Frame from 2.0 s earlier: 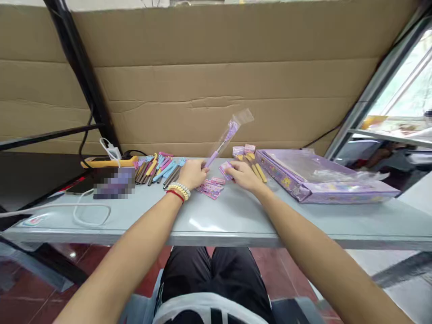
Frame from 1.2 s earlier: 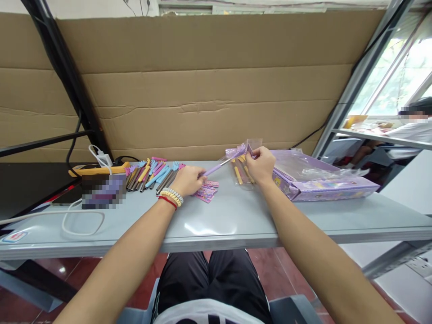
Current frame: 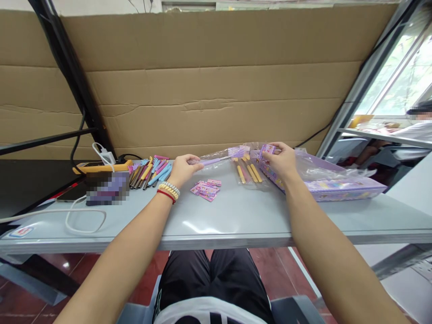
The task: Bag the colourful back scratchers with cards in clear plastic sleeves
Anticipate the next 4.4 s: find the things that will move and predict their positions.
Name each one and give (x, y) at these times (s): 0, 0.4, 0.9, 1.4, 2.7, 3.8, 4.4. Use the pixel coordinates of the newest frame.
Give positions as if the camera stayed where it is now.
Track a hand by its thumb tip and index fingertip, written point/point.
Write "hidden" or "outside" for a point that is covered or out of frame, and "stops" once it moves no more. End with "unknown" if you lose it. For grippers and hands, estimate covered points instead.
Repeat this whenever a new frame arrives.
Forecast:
purple back scratcher in clear sleeve: (226, 157) (219, 156) stops
small pink and purple card: (268, 149) (263, 154) (262, 156) (259, 158) (259, 156) (254, 154) (249, 156)
left hand: (204, 166)/(200, 161) (196, 153)/(188, 151) (195, 152)/(188, 150) stops
right hand: (262, 155)/(266, 148) (258, 159)/(262, 156) (256, 162)/(265, 156) (254, 164)/(252, 159) (251, 159)/(255, 158) (253, 157)/(254, 157) (249, 161)/(253, 159)

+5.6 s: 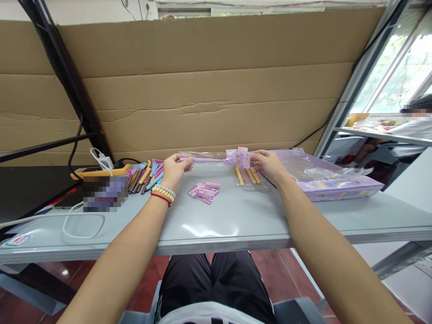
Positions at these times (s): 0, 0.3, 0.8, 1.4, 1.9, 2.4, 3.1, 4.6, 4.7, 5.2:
purple back scratcher in clear sleeve: (213, 159) (215, 160) (229, 171) (221, 168) (207, 155) (209, 153) (242, 167) (236, 164) stops
small pink and purple card: (244, 159) (250, 158) (257, 150) (235, 140) (207, 124) (202, 124) (231, 151) stops
left hand: (196, 158)/(188, 158) (197, 158)/(189, 158) (213, 192)/(212, 187) (217, 192)/(216, 190) (219, 178)/(211, 176) (223, 174)/(218, 181) (211, 172)/(209, 170) (205, 183)/(204, 183) (208, 185)/(204, 186) (209, 188)/(204, 185)
right hand: (249, 157)/(249, 158) (246, 162)/(246, 161) (254, 153)/(258, 152) (244, 149)/(251, 152) (213, 189)/(217, 189) (213, 188)/(229, 186) (240, 165)/(247, 172) (230, 172)/(235, 177) (227, 178)/(233, 182) (224, 188)/(229, 189)

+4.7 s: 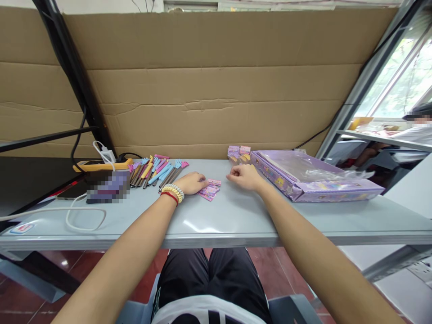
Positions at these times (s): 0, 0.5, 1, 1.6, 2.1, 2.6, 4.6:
right hand: (228, 176)/(234, 180) (225, 186)/(229, 187) stops

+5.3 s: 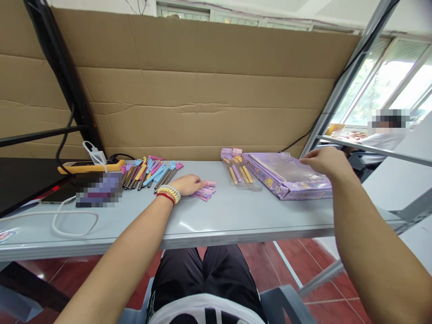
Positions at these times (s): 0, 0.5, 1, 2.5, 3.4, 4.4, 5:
empty clear plastic sleeve: (297, 163) (295, 131) (210, 160) (208, 201) (206, 205) (208, 211) (208, 197)
right hand: (302, 163)/(303, 163) (324, 109)/(323, 110) (202, 172)/(199, 173) (210, 175)/(214, 177) (208, 170)/(214, 173) (210, 169)/(216, 173) (215, 160)/(219, 166)

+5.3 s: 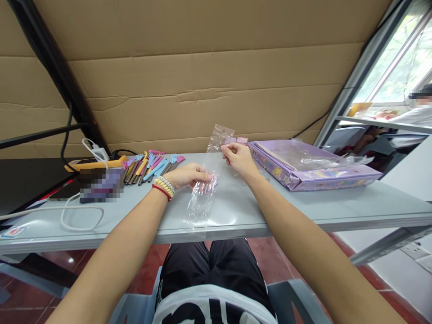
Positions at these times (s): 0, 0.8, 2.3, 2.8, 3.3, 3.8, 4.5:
empty clear plastic sleeve: (208, 178) (215, 161) (165, 137) (173, 138) (193, 140) (193, 143) (193, 150)
left hand: (217, 179)/(211, 186) (214, 180)/(207, 185) (186, 149)/(183, 155) (192, 151)/(188, 157) (211, 161)/(200, 168) stops
right hand: (220, 146)/(224, 153) (233, 134)/(233, 142) (206, 186)/(210, 180) (207, 192)/(210, 184) (202, 174)/(209, 178) (204, 172)/(213, 176) (205, 169)/(209, 167)

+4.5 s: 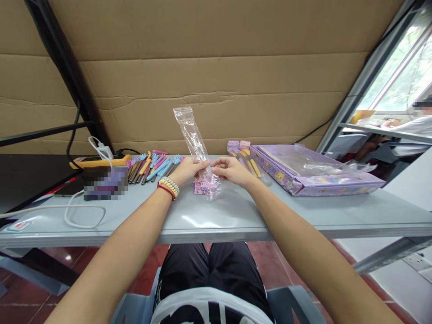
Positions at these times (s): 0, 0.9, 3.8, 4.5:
empty clear plastic sleeve: (197, 151) (229, 171) (230, 174) (229, 175)
left hand: (215, 163)/(205, 171) (180, 166)/(174, 163) (161, 161)/(153, 162) (175, 147)/(178, 159)
right hand: (209, 171)/(213, 169) (235, 171)/(233, 168) (237, 167)/(237, 167) (228, 164)/(229, 163)

